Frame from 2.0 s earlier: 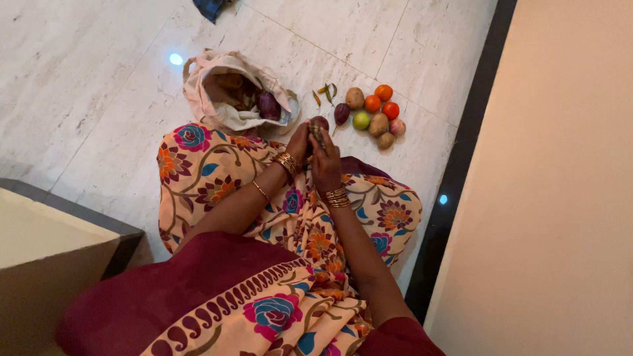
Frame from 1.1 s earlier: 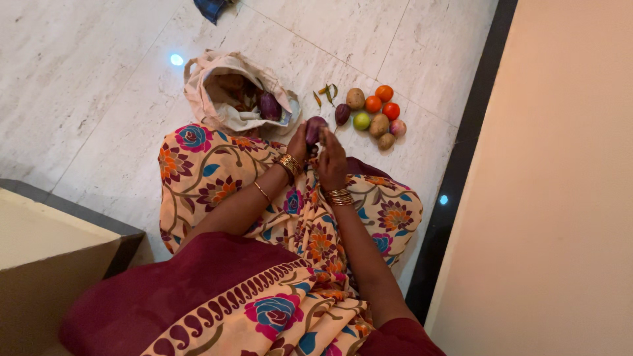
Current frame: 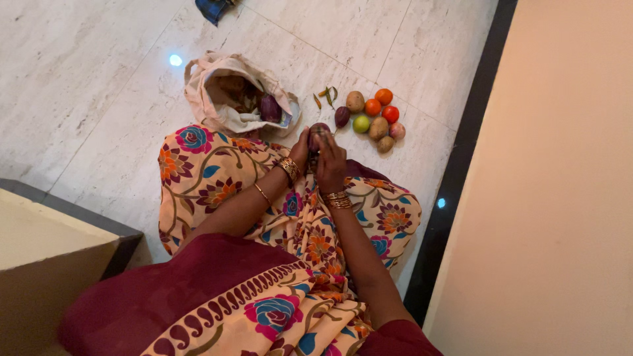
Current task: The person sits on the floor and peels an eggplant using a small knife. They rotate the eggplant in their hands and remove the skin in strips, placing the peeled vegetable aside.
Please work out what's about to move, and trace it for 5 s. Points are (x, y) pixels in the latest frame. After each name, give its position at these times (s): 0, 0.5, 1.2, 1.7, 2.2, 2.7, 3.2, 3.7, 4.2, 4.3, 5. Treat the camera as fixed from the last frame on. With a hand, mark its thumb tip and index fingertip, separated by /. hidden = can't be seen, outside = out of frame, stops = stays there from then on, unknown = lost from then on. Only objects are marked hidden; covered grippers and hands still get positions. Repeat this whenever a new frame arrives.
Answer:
purple eggplant: (318, 135) (317, 133) (326, 155) (319, 136) (325, 147) (312, 134) (327, 154) (314, 139) (321, 136) (323, 141) (323, 144)
small checkered cloth: (319, 133) (318, 134) (334, 135) (310, 137) (336, 137) (309, 138) (336, 137) (325, 137) (322, 136) (327, 134) (335, 138)
left hand: (305, 127)/(323, 140) (304, 126)/(322, 138) (320, 139)/(325, 150) (304, 125)/(320, 141) (316, 130)/(325, 145) (298, 120)/(312, 134) (324, 137)/(328, 153) (300, 126)/(315, 139) (313, 129)/(324, 143) (319, 131)/(325, 144) (320, 128)/(329, 140)
right hand: (322, 150)/(319, 134) (321, 152)/(319, 137) (343, 147)/(338, 139) (314, 157)/(310, 140) (342, 148)/(340, 137) (311, 157)/(309, 143) (344, 145)/(342, 138) (323, 150)/(325, 142) (319, 153)/(320, 142) (325, 150)/(326, 140) (337, 146)/(338, 138)

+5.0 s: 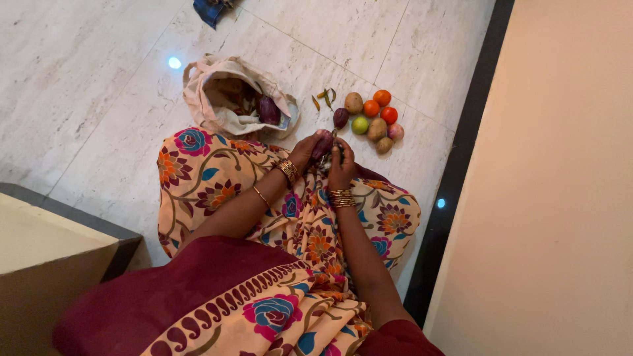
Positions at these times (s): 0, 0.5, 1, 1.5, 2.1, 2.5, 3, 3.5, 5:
purple eggplant: (322, 144) (318, 135) (329, 156) (314, 137) (329, 156) (318, 140) (316, 137) (328, 158) (318, 145)
small checkered cloth: (334, 138) (313, 139) (335, 139) (321, 137) (335, 138) (330, 140) (313, 139) (334, 136) (330, 137)
left hand: (319, 129)/(329, 141) (308, 124)/(321, 137) (325, 141)/(331, 152) (306, 123)/(321, 137) (325, 144)/(331, 150) (307, 127)/(320, 135) (303, 126)/(316, 132) (330, 148)/(328, 148) (307, 131)/(318, 150)
right hand: (336, 147)/(337, 139) (312, 158)/(311, 146) (346, 146)/(341, 141) (318, 153)/(319, 142) (343, 147)/(339, 141) (329, 149)/(330, 139) (311, 157)/(309, 144) (341, 148)/(336, 141) (332, 149)/(333, 138)

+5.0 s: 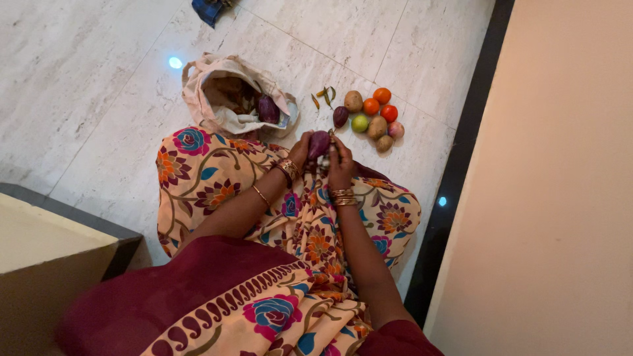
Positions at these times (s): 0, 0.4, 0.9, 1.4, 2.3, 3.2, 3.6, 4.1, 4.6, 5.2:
purple eggplant: (318, 144) (310, 133) (323, 156) (310, 138) (320, 147) (315, 139) (327, 150) (306, 132) (326, 155) (315, 137)
small checkered cloth: (331, 136) (307, 138) (330, 135) (321, 135) (329, 135) (324, 131) (335, 132) (310, 135) (335, 132) (316, 132)
left hand: (308, 130)/(319, 150) (298, 125)/(314, 139) (318, 140)/(326, 150) (299, 125)/(315, 138) (312, 133)/(323, 150) (312, 126)/(324, 133) (322, 137)/(328, 151) (289, 125)/(310, 137) (322, 139)/(327, 150) (307, 125)/(322, 136)
right hand: (333, 148)/(334, 137) (308, 161)/(304, 145) (338, 147)/(333, 138) (316, 153)/(319, 137) (336, 146)/(334, 137) (325, 153)/(322, 138) (343, 148)/(342, 136) (311, 158)/(307, 143) (338, 150)/(335, 138) (315, 155)/(312, 142)

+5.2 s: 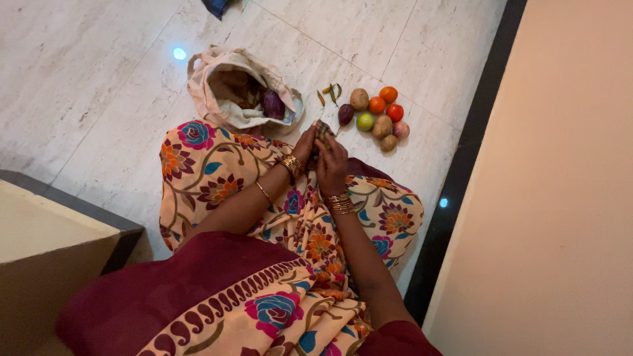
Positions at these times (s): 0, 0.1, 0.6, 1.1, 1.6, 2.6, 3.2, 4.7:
purple eggplant: (321, 134) (319, 130) (321, 135) (327, 147) (323, 132) (320, 129) (333, 151) (329, 146)
small checkered cloth: (322, 130) (316, 133) (333, 130) (336, 130) (318, 132) (317, 131) (335, 133) (342, 129)
left hand: (313, 122)/(328, 134) (308, 120)/(324, 130) (310, 123)/(329, 133) (321, 129)/(328, 151) (308, 122)/(328, 136) (308, 117)/(323, 129) (327, 132)/(334, 145) (324, 131)/(333, 151)
right hand: (321, 152)/(319, 140) (317, 154)/(314, 142) (333, 149)/(331, 138) (343, 149)/(343, 135) (320, 156)/(316, 139) (317, 156)/(314, 139) (351, 144)/(343, 135) (346, 147)/(344, 135)

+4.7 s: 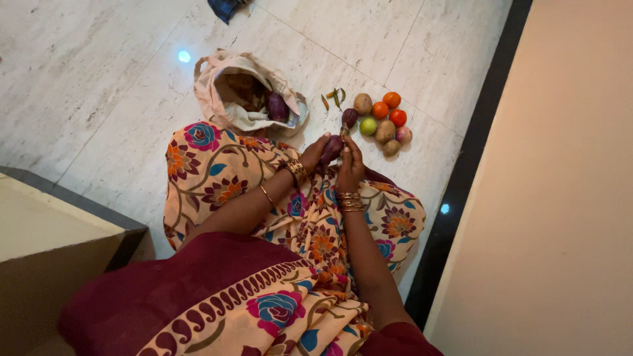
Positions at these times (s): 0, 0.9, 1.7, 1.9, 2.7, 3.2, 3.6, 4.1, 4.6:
purple eggplant: (331, 148) (329, 144) (326, 137) (321, 130) (332, 150) (328, 143) (324, 132) (335, 153) (325, 141)
small checkered cloth: (344, 132) (340, 135) (323, 135) (317, 138) (342, 133) (343, 133) (322, 137) (342, 134) (335, 132)
left hand: (326, 133)/(335, 153) (325, 123)/(337, 147) (311, 129)/(327, 143) (307, 123)/(323, 135) (323, 131)/(335, 153) (324, 126)/(331, 152) (312, 122)/(330, 141) (330, 138)/(332, 150) (317, 127)/(329, 151)
right hand: (348, 149)/(347, 137) (344, 153)/(341, 144) (326, 154)/(321, 139) (318, 160)/(312, 147) (350, 149)/(349, 136) (345, 151)/(346, 138) (321, 161)/(318, 145) (351, 147)/(346, 139) (337, 150)/(339, 137)

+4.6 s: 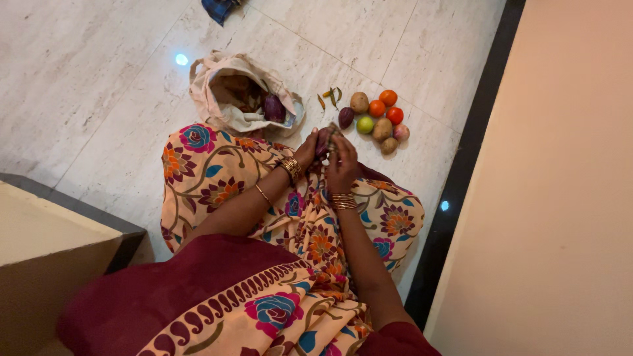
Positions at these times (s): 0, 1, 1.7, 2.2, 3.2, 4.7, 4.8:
purple eggplant: (323, 140) (336, 168) (327, 136) (332, 157) (320, 130) (321, 132) (323, 134)
small checkered cloth: (332, 132) (337, 147) (331, 138) (337, 136) (317, 139) (325, 137) (335, 136)
left hand: (315, 127)/(327, 151) (337, 152)/(328, 173) (313, 127)/(330, 144) (330, 139)/(335, 146) (305, 123)/(325, 139) (308, 122)/(325, 143) (311, 124)/(321, 148)
right hand: (334, 149)/(337, 137) (351, 153)/(343, 147) (327, 153)/(326, 141) (347, 148)/(344, 139) (317, 160)/(312, 146) (327, 155)/(322, 145) (336, 151)/(333, 145)

